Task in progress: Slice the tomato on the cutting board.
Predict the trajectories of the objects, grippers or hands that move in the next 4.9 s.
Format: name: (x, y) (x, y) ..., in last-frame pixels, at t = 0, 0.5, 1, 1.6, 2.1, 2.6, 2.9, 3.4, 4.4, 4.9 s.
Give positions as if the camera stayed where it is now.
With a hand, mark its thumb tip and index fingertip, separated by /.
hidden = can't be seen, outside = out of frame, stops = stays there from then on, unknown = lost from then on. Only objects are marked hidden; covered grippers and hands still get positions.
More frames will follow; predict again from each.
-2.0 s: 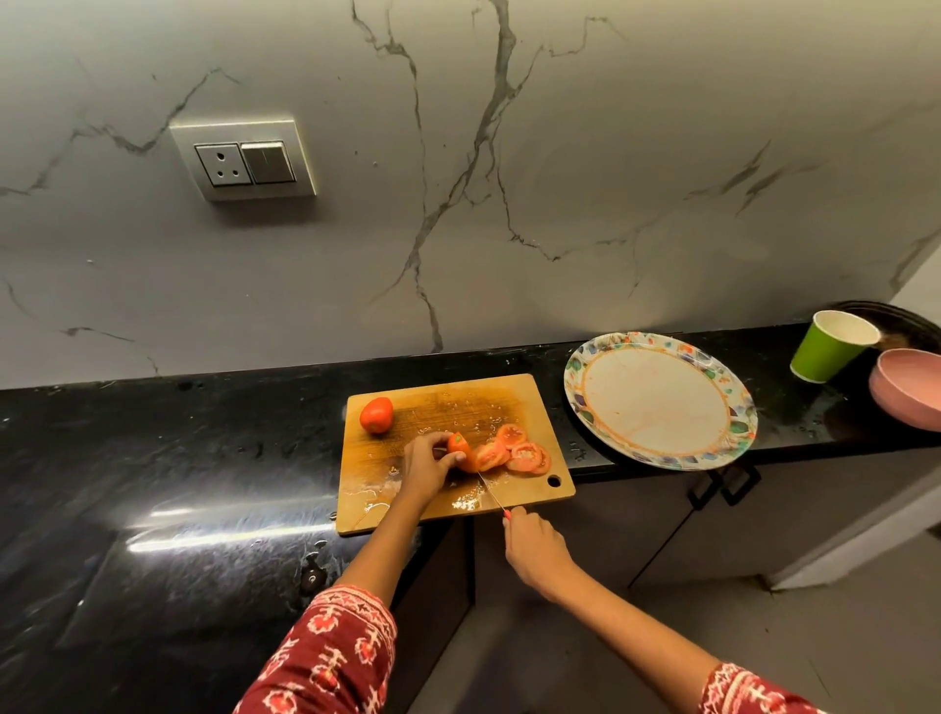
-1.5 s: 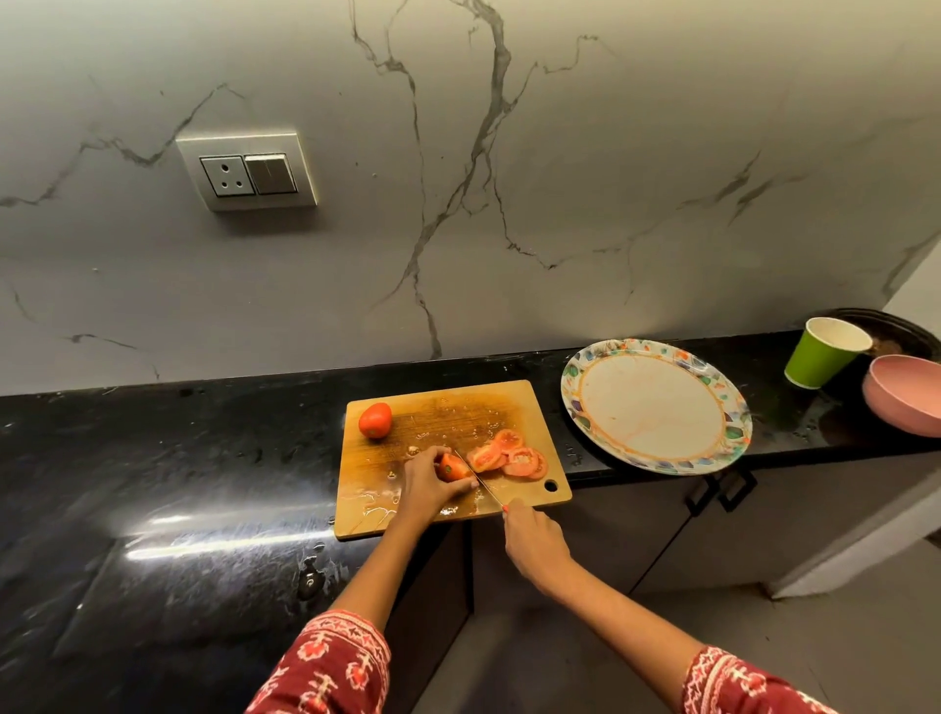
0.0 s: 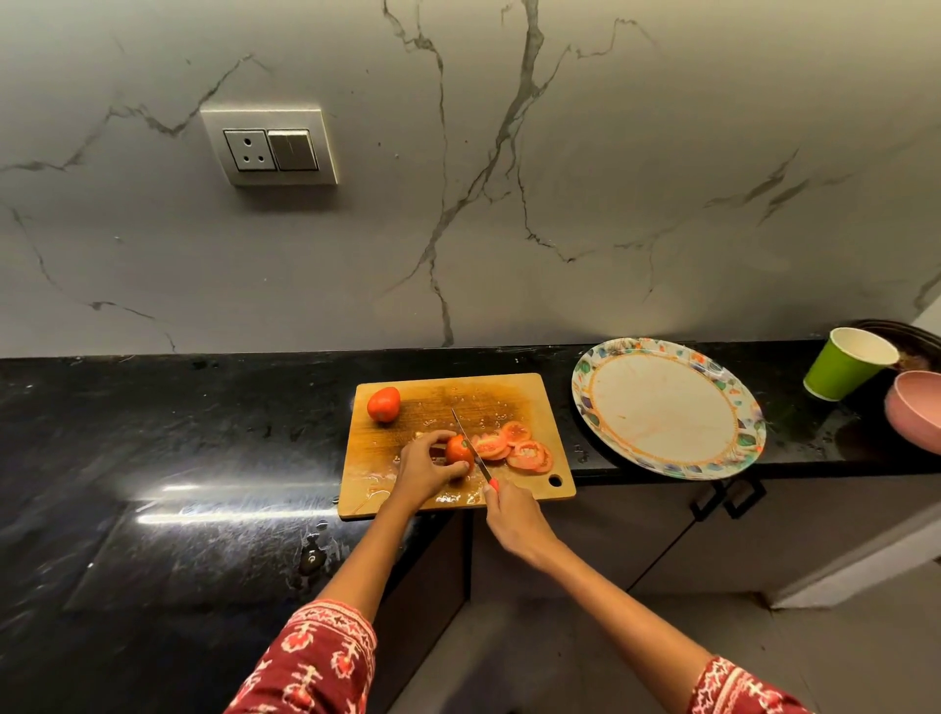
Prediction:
red-handled kitchen knife: (475, 452) (472, 441) (467, 440) (470, 455) (464, 456) (462, 455) (461, 458) (463, 461) (468, 474) (473, 482)
partly sliced tomato: (459, 449) (462, 452) (459, 450) (457, 449) (451, 449) (452, 448) (451, 446) (452, 447) (455, 451) (430, 455)
left hand: (469, 468)/(457, 437) (473, 473)/(464, 440) (468, 469)/(456, 440) (463, 467)/(451, 439) (458, 465)/(444, 439) (457, 463)/(444, 440) (462, 457)/(444, 435) (460, 457)/(449, 438) (459, 469)/(450, 444) (448, 473)/(432, 437)
right hand: (487, 484)/(484, 502) (485, 471)/(479, 488) (477, 471)/(471, 488) (482, 479)/(477, 497) (475, 481)/(471, 494) (473, 480)/(470, 491) (470, 480)/(468, 488) (470, 480)/(467, 489) (477, 496)/(479, 507) (495, 506)/(500, 511)

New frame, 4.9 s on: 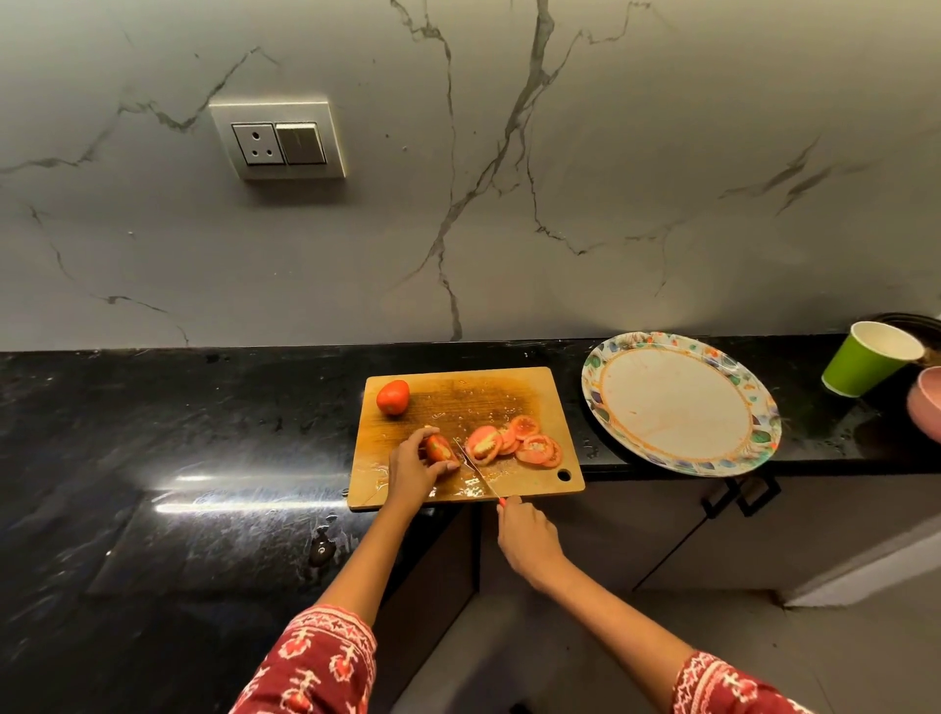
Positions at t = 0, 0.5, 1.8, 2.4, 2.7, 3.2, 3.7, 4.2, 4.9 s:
red-handled kitchen knife: (481, 477) (509, 437) (515, 424) (496, 425) (487, 427) (491, 418) (489, 408) (487, 418) (486, 423)
partly sliced tomato: (438, 449) (450, 453) (451, 475) (444, 469) (448, 464) (458, 456) (468, 443) (471, 448) (465, 452)
left hand: (456, 467)/(440, 432) (471, 469)/(450, 437) (463, 501)/(463, 451) (453, 494)/(435, 446) (456, 485)/(433, 444) (470, 464)/(452, 450) (465, 459)/(468, 431) (483, 469)/(471, 434) (472, 468)/(463, 441)
right hand: (503, 501)/(509, 506) (514, 467)/(510, 491) (515, 449)/(511, 471) (497, 452)/(496, 475) (482, 464)/(483, 475) (466, 464)/(479, 465) (465, 458)/(480, 462) (477, 464)/(482, 467) (499, 452)/(487, 464)

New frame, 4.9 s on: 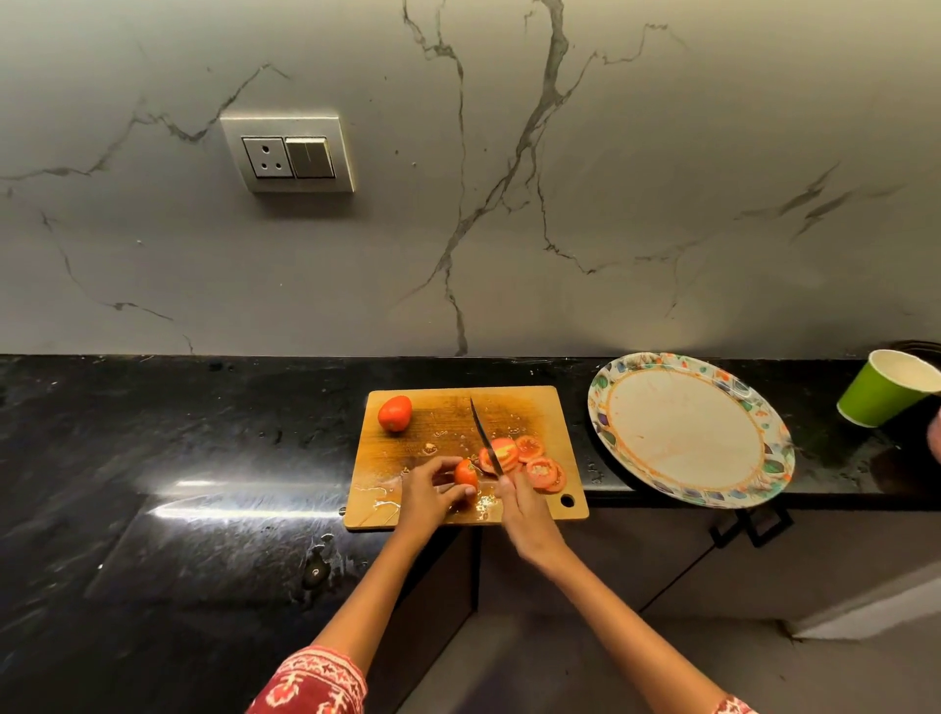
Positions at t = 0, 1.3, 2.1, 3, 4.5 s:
red-handled kitchen knife: (488, 446) (477, 472) (481, 474) (478, 482) (478, 503)
right hand: (500, 477)/(488, 488) (493, 500)/(491, 498) (491, 503)/(488, 511) (484, 511)/(481, 524) (483, 518)/(486, 522)

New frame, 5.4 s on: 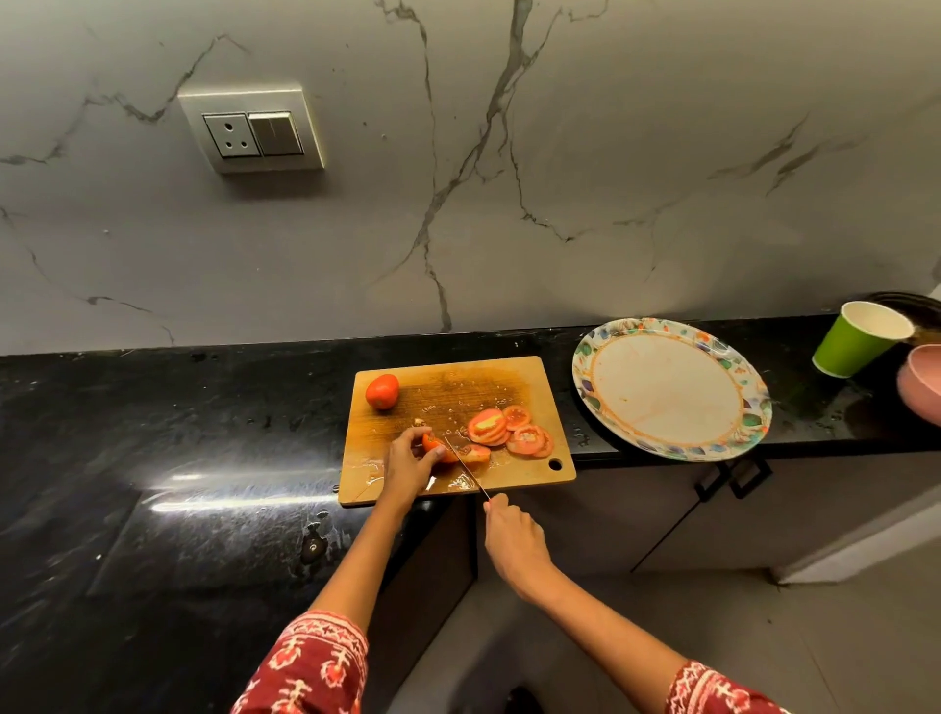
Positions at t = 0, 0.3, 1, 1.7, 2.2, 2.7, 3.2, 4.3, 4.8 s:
red-handled kitchen knife: (469, 474) (465, 468) (493, 431) (489, 416) (483, 411) (450, 443) (459, 424) (443, 420) (425, 424)
partly sliced tomato: (435, 446) (440, 456) (429, 450) (432, 456) (430, 439) (414, 443) (412, 453) (403, 462) (417, 467)
left hand: (441, 449)/(431, 429) (448, 462)/(439, 441) (450, 466)/(425, 424) (446, 477)/(420, 423) (444, 464)/(431, 426) (426, 463)/(418, 430) (425, 472)/(415, 427) (421, 485)/(400, 425) (407, 491)/(398, 436)
right hand: (489, 495)/(495, 499) (483, 490)/(486, 490) (503, 452)/(499, 475) (496, 434)/(490, 458) (492, 431)/(486, 454) (461, 462)/(459, 479) (470, 449)/(466, 468) (437, 450)/(438, 461) (409, 475)/(420, 458)

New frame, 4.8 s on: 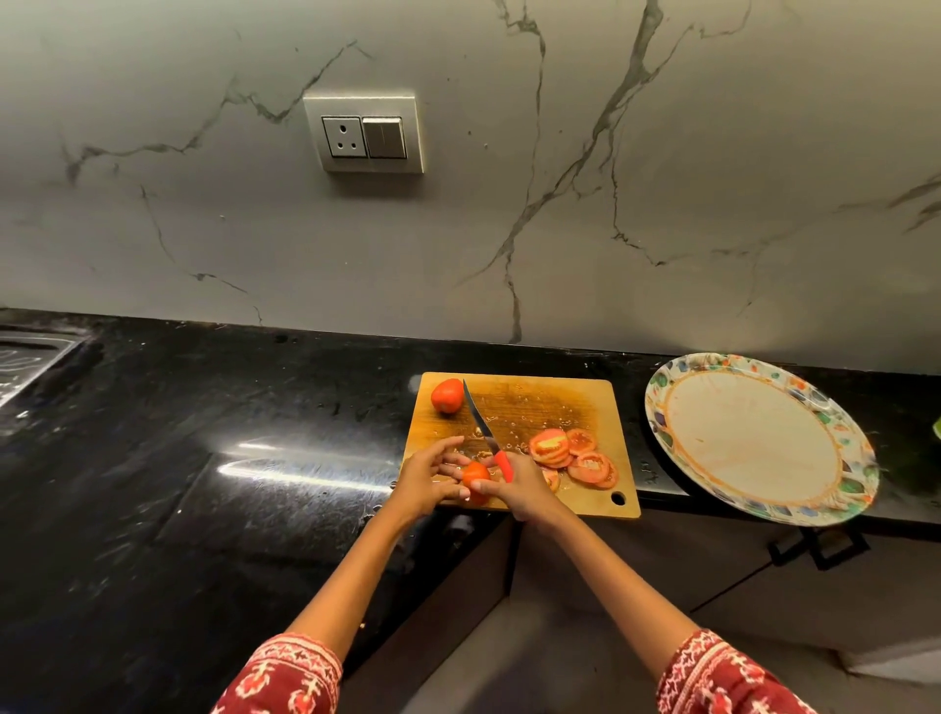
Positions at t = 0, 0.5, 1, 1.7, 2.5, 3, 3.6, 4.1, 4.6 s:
red-handled kitchen knife: (488, 436) (507, 432) (497, 467) (482, 445) (476, 448) (482, 464) (494, 461) (492, 470) (486, 452)
partly sliced tomato: (475, 477) (487, 468) (479, 454) (476, 451) (472, 454) (472, 456) stops
left hand: (463, 500)/(460, 443) (496, 495)/(492, 454) (486, 475)/(477, 436) (480, 469)/(472, 437) stops
right hand: (467, 485)/(479, 468) (492, 473)/(496, 463) (507, 489)/(500, 505) (499, 482)/(495, 474) (498, 486)/(492, 473) (504, 504)/(501, 487) (512, 501)/(506, 498) (508, 504)/(505, 499) (501, 492)/(498, 474)

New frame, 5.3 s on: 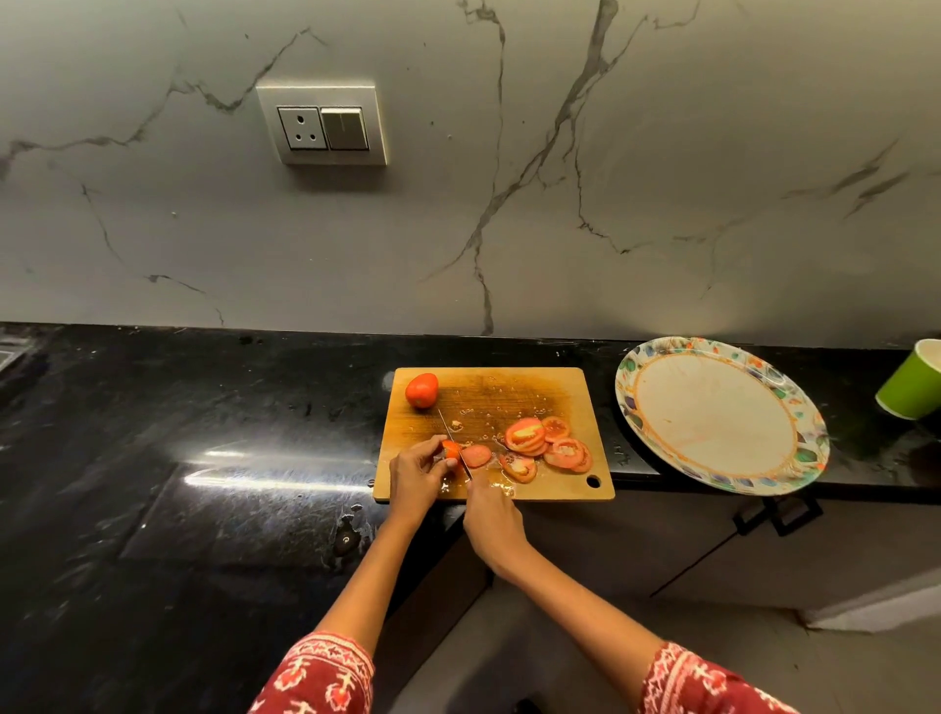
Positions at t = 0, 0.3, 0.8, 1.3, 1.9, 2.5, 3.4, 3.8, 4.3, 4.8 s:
red-handled kitchen knife: (459, 452) (465, 467) (468, 476) (465, 473) (451, 458) (464, 444) stops
left hand: (453, 464)/(447, 437) (455, 460)/(448, 434) (447, 466)/(436, 440) (456, 463)/(441, 431) (453, 462)/(442, 433) (451, 458)/(437, 425) (452, 452)/(439, 419) (448, 442)/(441, 419) (452, 455)/(442, 423) (453, 449)/(446, 423)
right hand: (475, 489)/(475, 477) (487, 499)/(482, 483) (486, 508)/(489, 500) (480, 499)/(480, 494) (470, 487)/(469, 480) (473, 468)/(473, 484) stops

